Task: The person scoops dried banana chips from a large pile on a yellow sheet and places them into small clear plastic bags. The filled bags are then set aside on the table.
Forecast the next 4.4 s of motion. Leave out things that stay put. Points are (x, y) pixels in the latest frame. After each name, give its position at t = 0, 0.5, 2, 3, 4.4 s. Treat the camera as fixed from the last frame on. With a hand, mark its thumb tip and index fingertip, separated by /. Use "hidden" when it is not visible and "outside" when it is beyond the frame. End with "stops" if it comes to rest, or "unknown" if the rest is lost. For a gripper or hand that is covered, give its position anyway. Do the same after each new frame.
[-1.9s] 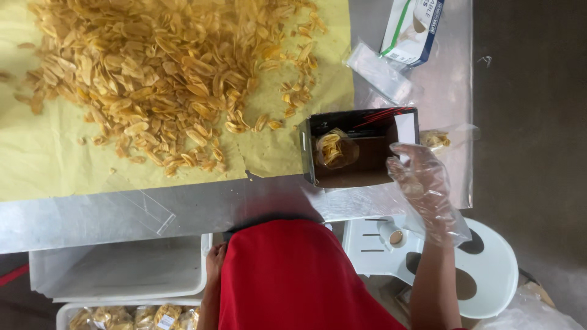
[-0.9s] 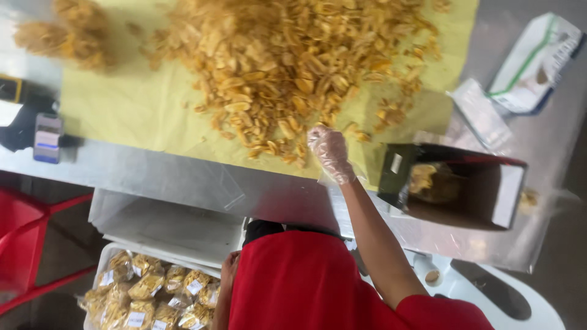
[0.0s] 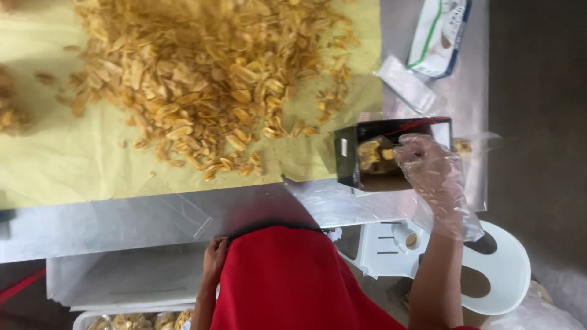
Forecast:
clear bag of banana chips: (372, 155) (372, 155) (238, 245) outside outside
small clear plastic bag: (190, 215) (190, 215) (190, 215) (190, 215) (285, 179)
left hand: (226, 238)/(228, 238) (254, 252)/(254, 250) (255, 239)/(243, 204) outside (291, 222)/(284, 213)
right hand: (402, 154)/(408, 140) (436, 160)/(442, 149) (278, 209)/(255, 216) (261, 185)/(257, 177) (293, 211)/(289, 194)

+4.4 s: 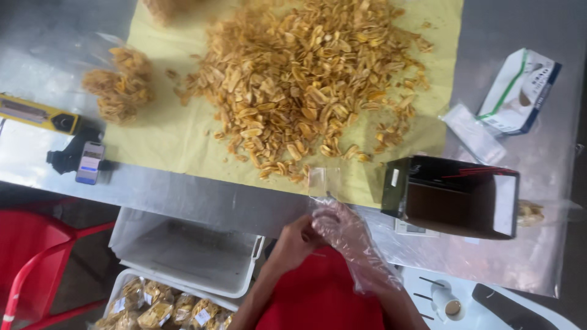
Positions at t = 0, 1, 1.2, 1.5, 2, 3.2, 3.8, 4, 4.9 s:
small clear plastic bag: (324, 194) (400, 253) (404, 255) (414, 260) (422, 268) (422, 274) (418, 287) (421, 284) (427, 292)
left hand: (319, 235)/(315, 225) (379, 252)/(381, 243) (383, 254)/(385, 243) (393, 261)/(394, 254) (395, 260)/(400, 253) (401, 267)/(405, 263) (400, 259)/(405, 253) (404, 263)/(410, 255) (411, 270)/(411, 263)
right hand: (322, 222)/(323, 207) (408, 255)/(405, 251) (411, 257)/(408, 252) (419, 267)/(409, 258) (410, 257)/(405, 253) (409, 264)/(403, 261) (413, 276)/(407, 257) (412, 268)/(409, 255) (423, 276)/(418, 266)

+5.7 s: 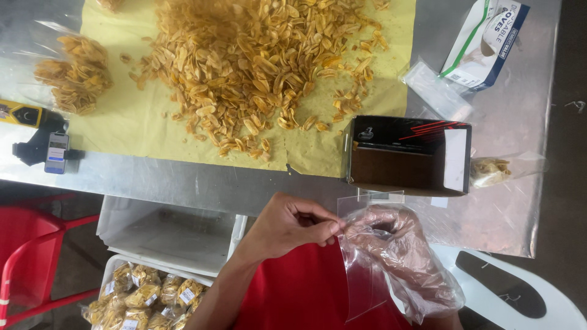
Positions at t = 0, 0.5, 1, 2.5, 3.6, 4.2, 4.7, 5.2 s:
small clear plastic bag: (365, 255) (364, 253) (364, 254) (329, 194) (355, 240) (326, 257) (313, 217) (251, 192)
left hand: (333, 227)/(340, 222) (331, 226)/(337, 223) (331, 228)/(337, 222) (336, 208)/(328, 199) (324, 218)/(331, 212) (327, 227)/(325, 222) (313, 222)/(308, 212) (245, 196)/(250, 182)
right hand: (350, 236)/(346, 228) (346, 235)/(343, 229) (349, 235)/(344, 227) (331, 219)/(331, 187) (352, 224)/(345, 204) (347, 210)/(330, 202) (323, 217)/(307, 196) (268, 197)/(255, 171)

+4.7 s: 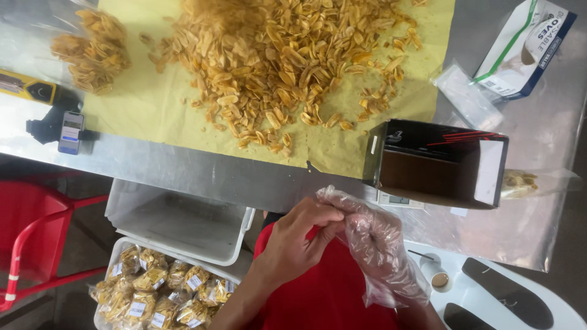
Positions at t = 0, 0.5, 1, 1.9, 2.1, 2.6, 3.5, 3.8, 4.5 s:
small clear plastic bag: (341, 220) (276, 189) (240, 158) (233, 90) (243, 81) (249, 96) (249, 144) (239, 146) (264, 93)
left hand: (340, 225)/(337, 215) (269, 192)/(275, 178) (241, 186)/(238, 151) (245, 173)/(240, 161) (255, 177)/(248, 166) (245, 179)/(233, 173) (230, 164)/(236, 154) (220, 150)/(223, 138) (249, 98)/(248, 88)
right hand: (352, 221)/(335, 197) (294, 195)/(283, 168) (255, 184)/(251, 170) (256, 141)/(259, 127) (254, 129)/(259, 113) (295, 112)/(285, 98) (247, 163)/(249, 154) (351, 124)/(353, 127) (291, 47)/(297, 44)

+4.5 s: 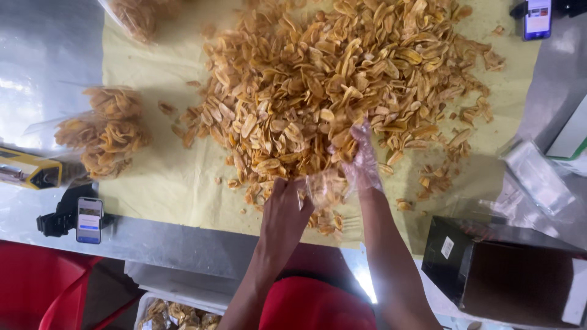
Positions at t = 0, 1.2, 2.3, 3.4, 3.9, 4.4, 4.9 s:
small clear plastic bag: (323, 191) (340, 201) (347, 198) (346, 188) (347, 190) (343, 200) (348, 195)
handful of banana chips: (346, 142) (442, 164) (390, 181) (381, 89) (399, 148) (368, 193) (362, 187)
left hand: (306, 197)/(303, 181) (372, 192)/(364, 178) (346, 203)/(361, 202) (334, 213)/(340, 208) (344, 208)/(346, 204) (340, 213)/(346, 207) (344, 208)/(342, 203)
right hand: (352, 130)/(351, 114) (460, 160)/(467, 146) (368, 191)/(393, 186) (401, 92)/(366, 95) (390, 151)/(401, 136) (356, 207)/(363, 191) (366, 211)/(360, 197)

